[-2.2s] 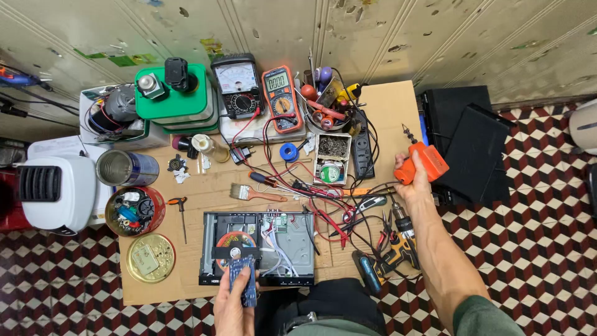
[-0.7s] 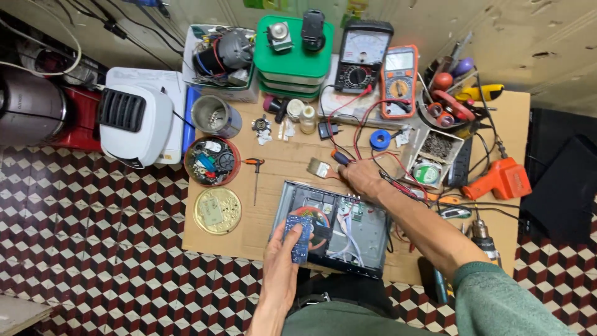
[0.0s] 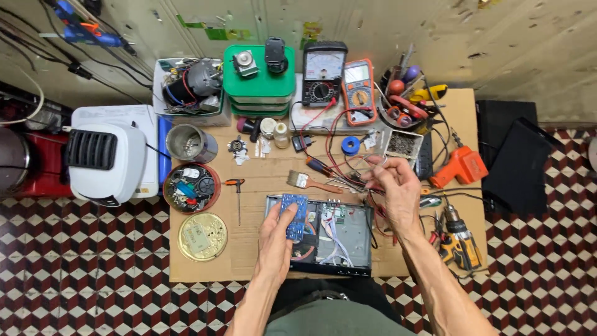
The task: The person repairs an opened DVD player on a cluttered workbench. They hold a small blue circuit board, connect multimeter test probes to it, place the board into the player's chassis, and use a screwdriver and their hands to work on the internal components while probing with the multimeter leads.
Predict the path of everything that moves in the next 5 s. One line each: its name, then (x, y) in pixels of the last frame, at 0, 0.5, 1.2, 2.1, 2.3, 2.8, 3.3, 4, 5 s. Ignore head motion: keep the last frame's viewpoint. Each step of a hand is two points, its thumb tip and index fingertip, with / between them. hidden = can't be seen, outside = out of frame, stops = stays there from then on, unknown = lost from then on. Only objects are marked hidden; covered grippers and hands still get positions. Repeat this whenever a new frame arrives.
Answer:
small blue circuit board: (294, 217) (371, 225) (375, 222) (370, 214) (367, 215) (368, 218) (365, 219) (360, 221) (358, 220)
grey cable: (366, 159) (410, 186) (392, 176) (471, 232) (465, 239) (458, 243) (452, 239) (446, 239) (446, 235)
left hand: (293, 207)/(297, 198) (383, 224)/(379, 208) (382, 218)/(381, 207) (360, 205)/(347, 187) (361, 207)/(347, 188) (365, 213)/(354, 186) (363, 215)/(349, 191) (355, 215)/(345, 194) (355, 214)/(345, 188)
right hand: (380, 168)/(378, 167) (430, 174)/(426, 171) (393, 193)/(386, 193) (401, 210)/(409, 198) (394, 213)/(402, 203) (387, 213)/(394, 206) (388, 209)/(393, 203) (380, 211)/(385, 205) (380, 209)/(384, 203)

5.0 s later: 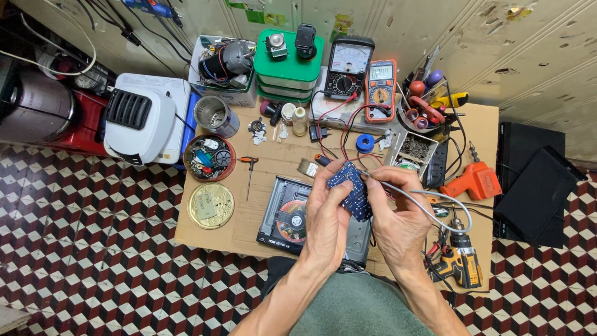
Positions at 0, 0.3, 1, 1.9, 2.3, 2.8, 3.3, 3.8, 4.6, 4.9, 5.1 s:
left hand: (347, 183)/(342, 162) (348, 184)/(344, 161) (346, 185)/(341, 164) (347, 187)/(344, 169) (347, 189)/(343, 170) (350, 193)/(344, 171) stops

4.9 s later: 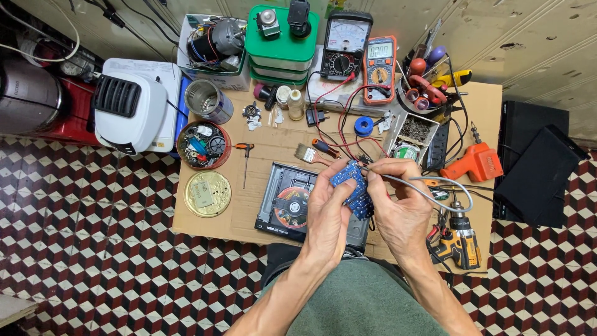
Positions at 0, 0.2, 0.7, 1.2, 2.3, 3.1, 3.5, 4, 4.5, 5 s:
small blue circuit board: (353, 189) (353, 189) (353, 190) (354, 190) (351, 191) (352, 193) (352, 192) (353, 191) (363, 195) (299, 201)
grey cable: (431, 197) (433, 199) (438, 206) (439, 201) (432, 202) (430, 202) (431, 201) (431, 199) (456, 201) (427, 192)
left hand: (350, 182)/(346, 161) (350, 183)/(346, 161) (350, 182)/(347, 161) (351, 183)/(348, 161) (349, 183)/(347, 163) (350, 186)/(348, 163) (350, 185)/(348, 164) (350, 184)/(348, 163) (356, 187)/(356, 167) (295, 180)/(297, 175)
right hand: (371, 174)/(376, 171) (371, 176)/(376, 173) (372, 179)/(379, 176) (374, 176)/(379, 173) (369, 179)/(373, 174) (369, 178)/(372, 174) (370, 180)/(375, 176) (370, 178)/(374, 174) (389, 178)/(394, 172) (423, 216)/(429, 210)

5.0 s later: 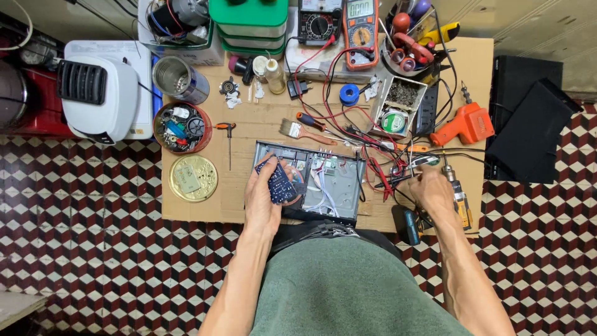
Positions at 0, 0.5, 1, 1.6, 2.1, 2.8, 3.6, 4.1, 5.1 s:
small blue circuit board: (278, 182) (297, 189) (332, 190) (317, 207) (334, 211) (328, 203) (362, 194) (353, 192) (342, 176)
grey cable: (411, 159) (405, 169) hidden hidden hidden hidden hidden hidden hidden
left hand: (271, 161)/(274, 154) (277, 177)/(287, 168) (305, 184)/(316, 177) (310, 204)/(315, 188) (329, 209)/(332, 194) (332, 209)/(317, 198) (342, 180)/(331, 169) (330, 178)/(327, 177) (336, 186)/(327, 187)
right hand: (408, 182)/(415, 175) (315, 207)/(323, 174) (353, 198)/(336, 194) (325, 229)/(334, 217) (339, 221)/(343, 210) (333, 217)/(334, 215) (369, 203)/(366, 203) (362, 201)/(358, 199) (348, 186)/(342, 182)

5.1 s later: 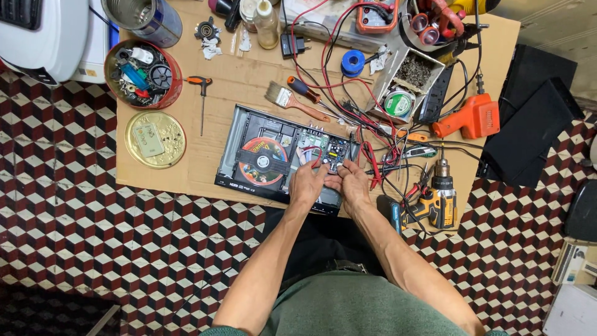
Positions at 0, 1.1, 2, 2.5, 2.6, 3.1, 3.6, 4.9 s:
right hand: (340, 166)/(334, 161) (335, 177)/(343, 164) (333, 181)/(344, 160) (333, 184)/(342, 167) (332, 182)/(342, 167) (332, 182)/(341, 166) (333, 184)/(342, 167) (336, 188)/(341, 171)

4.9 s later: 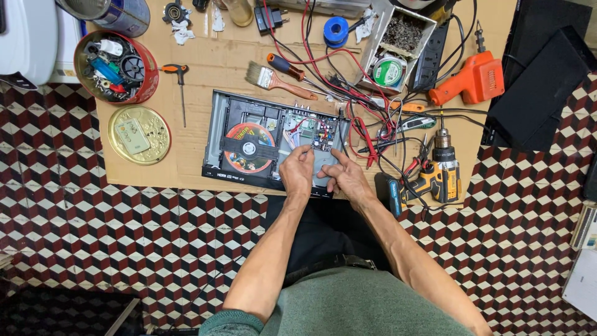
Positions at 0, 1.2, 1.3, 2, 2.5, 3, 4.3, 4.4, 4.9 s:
left hand: (312, 151)/(308, 146) (311, 151)/(308, 146) (310, 150)/(307, 146) (311, 150)/(309, 147) (324, 166)/(322, 159) (327, 165)/(323, 164) (302, 151)/(303, 141) stops
right hand: (327, 169)/(334, 151) (325, 170)/(335, 151) (325, 170)/(335, 150) (324, 170)/(336, 151) (357, 179)/(357, 164) (416, 202)/(414, 192) (383, 177)/(380, 169) (385, 178)/(382, 170) (384, 185)/(381, 176)

